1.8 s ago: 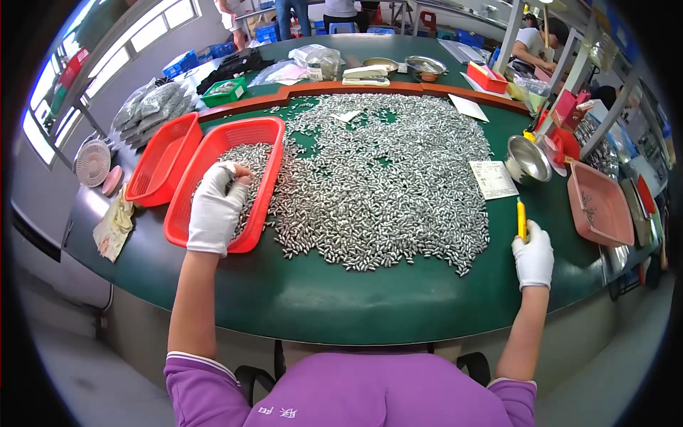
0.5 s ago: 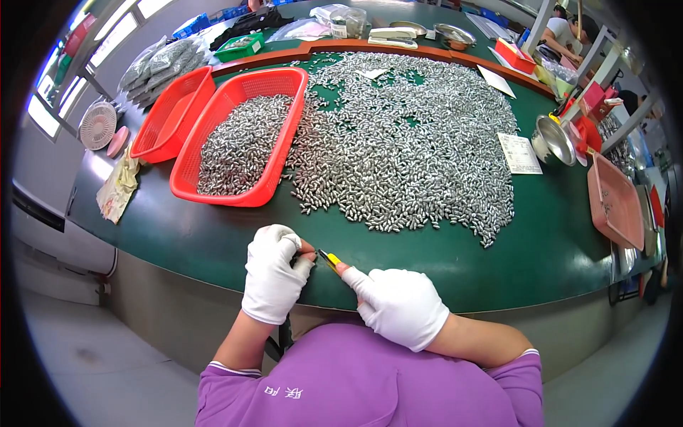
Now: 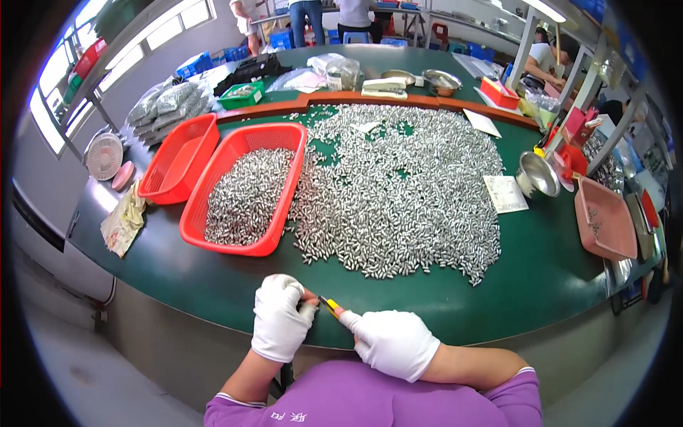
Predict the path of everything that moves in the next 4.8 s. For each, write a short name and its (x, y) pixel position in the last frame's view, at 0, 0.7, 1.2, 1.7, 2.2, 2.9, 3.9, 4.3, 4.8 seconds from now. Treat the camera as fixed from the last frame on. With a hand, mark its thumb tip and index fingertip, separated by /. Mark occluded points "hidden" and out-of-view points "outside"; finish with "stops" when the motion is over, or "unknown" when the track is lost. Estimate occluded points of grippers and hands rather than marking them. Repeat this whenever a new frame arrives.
yellow utility knife: (334, 307) (440, 219) (505, 217) stops
handful of small silver metal pieces: hidden hidden hidden (360, 240) (360, 243) (370, 249) stops
left hand: (310, 302)/(305, 301) (305, 292)/(304, 291) (353, 216)/(351, 213) (359, 235)/(368, 227) (358, 238)/(366, 230) (369, 249)/(373, 250) (371, 253)/(370, 247) (366, 247)/(366, 244) (366, 249)/(372, 244)
right hand: (359, 338)/(343, 311) (456, 257)/(440, 217) (459, 229)/(457, 209) (389, 239)/(394, 234) (388, 230)/(390, 224) (403, 229)/(408, 223) (378, 257)/(369, 244) (401, 234)/(403, 222) (381, 242)/(380, 233)

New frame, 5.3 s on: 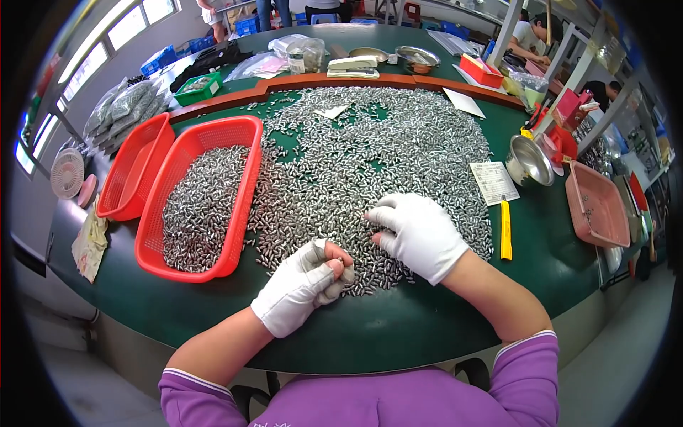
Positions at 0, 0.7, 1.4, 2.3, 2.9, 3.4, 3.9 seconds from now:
yellow utility knife: (506, 228) (506, 228) (506, 228) (506, 228) (512, 223) (364, 331) (345, 321)
left hand: (341, 261)/(344, 260) (345, 267)/(342, 265) (345, 264)/(343, 260) (336, 258)/(334, 252) (327, 304)/(322, 298) (311, 319)/(305, 312) (309, 316)/(305, 310)
right hand: (376, 236)/(369, 217) (361, 265)/(361, 257) (354, 260)/(362, 252) (417, 207)/(422, 183) (506, 232)/(514, 217) (397, 349)/(374, 324) (360, 338)/(348, 312)

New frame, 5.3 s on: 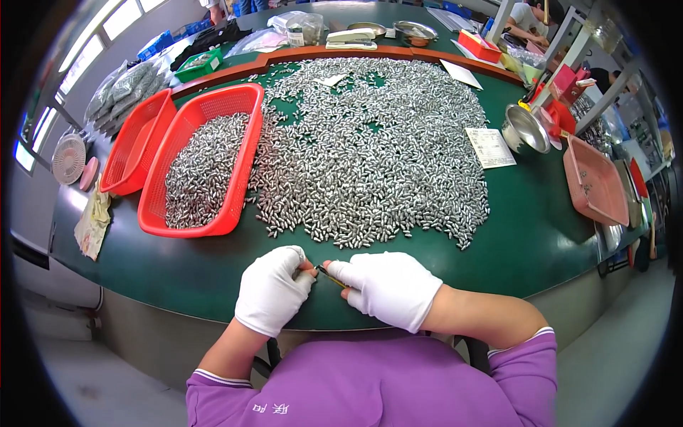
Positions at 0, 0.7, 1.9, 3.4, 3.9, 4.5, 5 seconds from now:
yellow utility knife: (335, 280) (522, 198) (506, 198) stops
left hand: (308, 273)/(302, 271) (323, 194)/(316, 186) (320, 199)/(333, 193) (332, 205)/(329, 202) (326, 199)/(331, 200) (328, 201)/(327, 201) (334, 205)/(335, 204)
right hand: (346, 292)/(330, 266) (516, 206)/(521, 184) (351, 189)/(348, 171) (363, 189)/(367, 183) (368, 171)/(356, 149) (373, 175)/(375, 170) (347, 195)/(340, 181)

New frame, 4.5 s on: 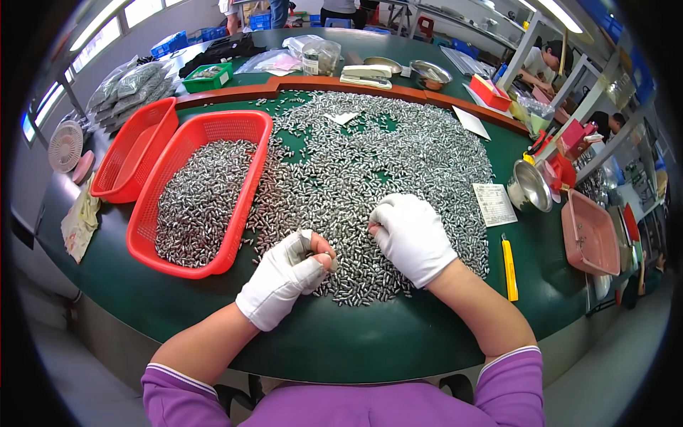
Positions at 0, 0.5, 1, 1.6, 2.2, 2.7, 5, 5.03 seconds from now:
right hand: (376, 228)/(378, 223) (351, 253)/(345, 238) (362, 241)/(367, 235) (353, 250)/(348, 230) (360, 250)/(363, 242) (359, 244)/(360, 237) (359, 249)/(364, 242) (357, 252)/(361, 245)

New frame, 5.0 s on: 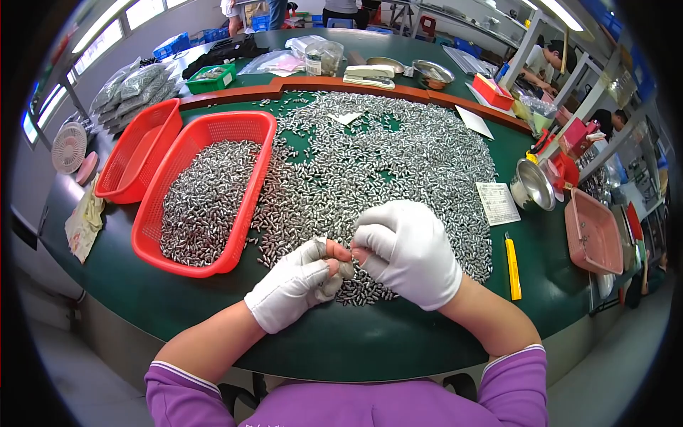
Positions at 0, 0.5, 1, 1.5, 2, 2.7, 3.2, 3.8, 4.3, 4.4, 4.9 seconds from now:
right hand: (362, 250)/(366, 243) (364, 259)/(363, 249) (366, 246)/(368, 239) (351, 266)/(356, 254) (351, 263)/(350, 250) (360, 263)/(362, 252) (356, 250)/(359, 241) (352, 258)/(348, 246) (365, 249)/(362, 237) (366, 253)/(364, 242) (362, 249)/(364, 238)

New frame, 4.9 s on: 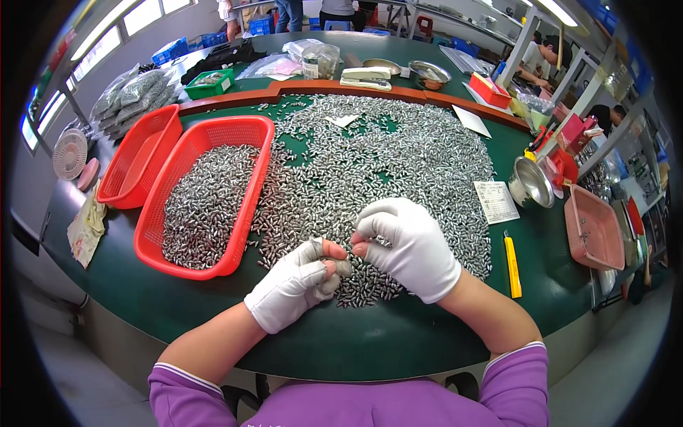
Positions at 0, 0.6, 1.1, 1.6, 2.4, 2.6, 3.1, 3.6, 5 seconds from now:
right hand: (360, 250)/(362, 239) (351, 258)/(348, 248) (365, 251)/(370, 244) (353, 251)/(359, 243) (372, 236)/(379, 232) (359, 244)/(363, 236) (347, 264)/(347, 252) (373, 239)/(372, 227) (353, 257)/(347, 242)

